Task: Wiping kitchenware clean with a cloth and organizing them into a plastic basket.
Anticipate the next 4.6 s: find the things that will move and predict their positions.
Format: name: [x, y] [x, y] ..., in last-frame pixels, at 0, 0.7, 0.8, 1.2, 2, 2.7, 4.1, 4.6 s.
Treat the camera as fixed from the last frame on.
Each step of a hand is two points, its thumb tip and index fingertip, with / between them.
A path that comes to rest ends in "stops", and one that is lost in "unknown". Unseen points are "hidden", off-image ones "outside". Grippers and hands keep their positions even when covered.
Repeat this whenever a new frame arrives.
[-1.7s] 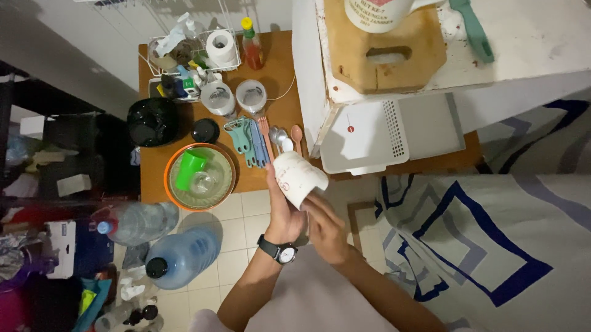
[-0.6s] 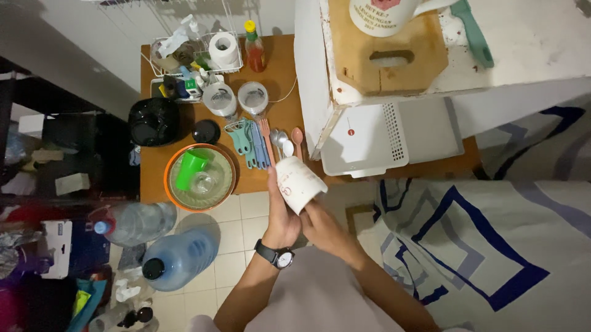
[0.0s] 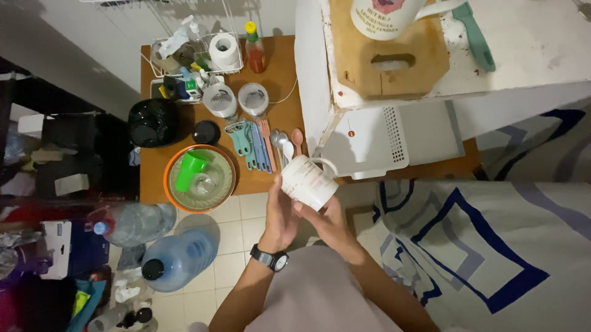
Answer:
white printed ceramic mug: [309, 183] [310, 191] [309, 193] [320, 191] [309, 193] [296, 200] [299, 223] [280, 232]
small off-white wiping cloth: hidden hidden hidden hidden hidden [311, 179] [315, 203] [287, 226]
left hand: [275, 172]/[294, 167] [281, 179]/[293, 177] [284, 179]/[295, 174] [296, 189]/[303, 168] [300, 177]/[298, 175] [310, 197]/[278, 175] [282, 209]/[287, 208] [269, 231]/[277, 221]
right hand: [295, 210]/[299, 187] [300, 219]/[298, 212] [306, 234]/[307, 208] [317, 216]/[314, 198] [302, 219]/[301, 204] [321, 192]/[312, 182] [304, 214]/[307, 202] [301, 252]/[287, 241]

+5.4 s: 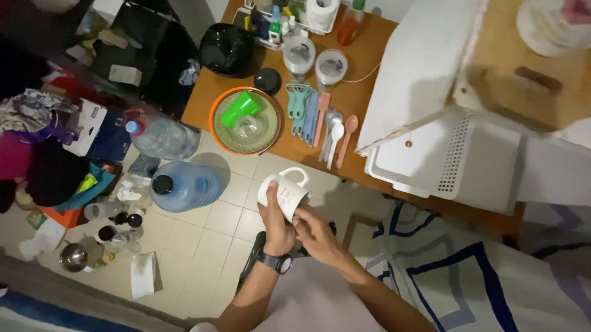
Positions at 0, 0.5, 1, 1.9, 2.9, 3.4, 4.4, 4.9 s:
white printed ceramic mug: [284, 195] [241, 182] [238, 180] [335, 198] [438, 153] [431, 152] [438, 166] [438, 166]
small off-white wiping cloth: [303, 203] [286, 169] [269, 134] [267, 123] stops
white perforated plastic basket: [418, 157] [418, 157] [418, 157] [418, 157] [420, 153] [424, 152] [434, 153] [432, 154]
left hand: [273, 176]/[270, 184] [233, 169]/[227, 179] [229, 153]/[225, 170] [328, 166]/[333, 183] [376, 168]/[367, 167] [379, 167]/[370, 167] [377, 166]/[369, 168] [379, 162]/[370, 162]
right hand: [298, 221]/[288, 217] [293, 174]/[291, 159] [271, 137]/[269, 124] [356, 221]/[357, 221] [448, 172]/[438, 178] [439, 171]/[435, 172] [450, 182]/[450, 182] [437, 188]/[438, 188]

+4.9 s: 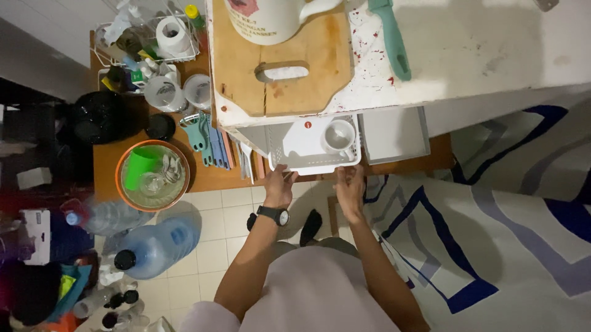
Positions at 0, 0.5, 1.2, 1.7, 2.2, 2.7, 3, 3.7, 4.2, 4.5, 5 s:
small off-white wiping cloth: [172, 169] [172, 169] [172, 169] [172, 169] [168, 170] [170, 174] [165, 184] [250, 184] [216, 204] [216, 213] [237, 187]
clear glass with red flower print: [152, 184] [152, 184] [152, 184] [152, 190] [150, 190] [145, 195] [165, 202] [228, 206] [228, 209] [237, 195] [236, 209]
white perforated plastic basket: [314, 142] [310, 146] [300, 148] stops
left hand: [286, 163]/[282, 165] [283, 168]/[277, 170] [161, 223]/[156, 219] [163, 205]/[150, 195] [156, 200]/[153, 197] [144, 201]/[141, 203] [140, 203]/[146, 205] [198, 185]/[219, 190] [213, 181]/[236, 185] [212, 181]/[240, 184] [215, 181]/[243, 195]
right hand: [342, 166]/[348, 163] [331, 190]/[345, 171] [209, 205]/[206, 204] [177, 191]/[166, 178] [173, 179]/[170, 177] [181, 183]/[174, 168] [169, 185]/[175, 182] [251, 192]/[250, 187] [219, 229]/[206, 217] [226, 232]/[212, 230] [246, 191]/[240, 184]

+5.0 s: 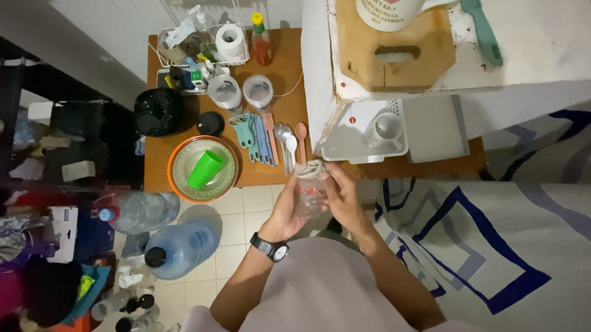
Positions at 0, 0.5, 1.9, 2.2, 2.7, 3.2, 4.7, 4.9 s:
small off-white wiping cloth: [311, 171] [312, 173] [309, 172] [318, 171] [320, 168] [313, 171] [325, 197] [312, 192]
left hand: [294, 163]/[318, 178] [295, 159]/[312, 169] [291, 159]/[313, 166] [295, 162]/[317, 174] [301, 166]/[320, 179] [300, 163]/[316, 174] [293, 162]/[305, 172] [309, 167]/[306, 172]
right hand: [323, 174]/[315, 168] [324, 180]/[317, 159] [306, 200]/[290, 188] [326, 179]/[320, 159] [330, 180]/[320, 161] [323, 185]/[313, 163] [326, 210]/[319, 197] [328, 214]/[306, 200]

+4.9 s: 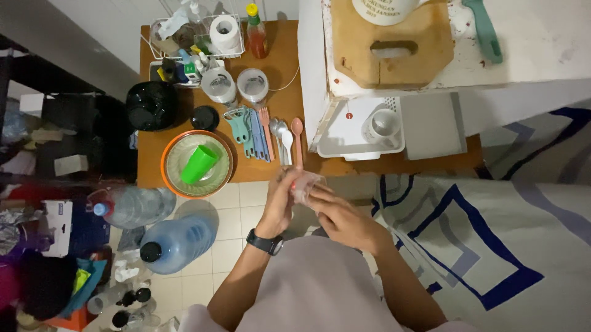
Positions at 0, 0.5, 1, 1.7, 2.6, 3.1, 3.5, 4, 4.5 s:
small off-white wiping cloth: [305, 189] [298, 196] [302, 186] [310, 196] [298, 181] [295, 175] [307, 172] [297, 175] [284, 180]
clear glass with red flower print: [304, 187] [293, 188] [299, 183] [302, 187] [310, 207] [297, 194] [299, 186] [302, 200] [275, 193]
left hand: [301, 163]/[299, 168] [293, 169]/[287, 160] [296, 181]/[296, 152] [278, 163]/[291, 164] [311, 183]/[309, 176] [279, 167]/[289, 178] [276, 166]/[293, 166] [293, 172]/[305, 187] [254, 176]/[271, 180]
right hand: [321, 211]/[299, 197] [304, 210]/[292, 194] [310, 218]/[304, 187] [319, 203]/[313, 185] [310, 179]/[298, 171] [301, 210]/[301, 180] [313, 184]/[309, 172] [305, 180]/[296, 168] [287, 205]/[291, 183]

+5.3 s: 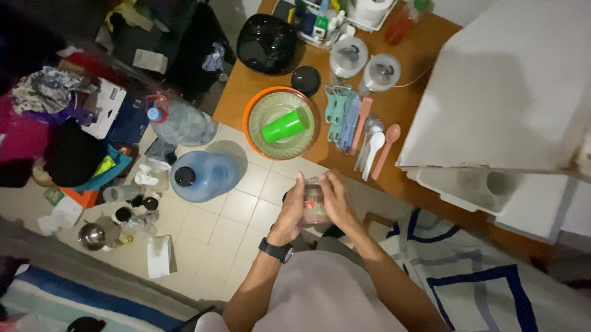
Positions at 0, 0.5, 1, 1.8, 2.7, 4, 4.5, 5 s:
small off-white wiping cloth: [313, 182] [291, 140] stops
clear glass with red flower print: [313, 203] [282, 191] [311, 188] [457, 205] [455, 163] [457, 170] [462, 153] [462, 153]
white perforated plastic basket: [464, 188] [464, 188] [464, 188] [478, 172] [463, 181] [467, 180] [470, 174] [467, 173]
left hand: [302, 163]/[306, 179] [267, 162]/[278, 169] [314, 166]/[309, 161] [440, 175]/[436, 185] [423, 203]/[413, 198] [426, 205]/[420, 202] [437, 184]/[429, 180] [425, 185]/[415, 182]
right hand: [319, 176]/[315, 186] [295, 147]/[298, 140] [303, 197]/[315, 168] [466, 210]/[499, 206] [465, 175]/[492, 160] [468, 179]/[493, 168] [446, 238]/[445, 231] [414, 233]/[416, 220]

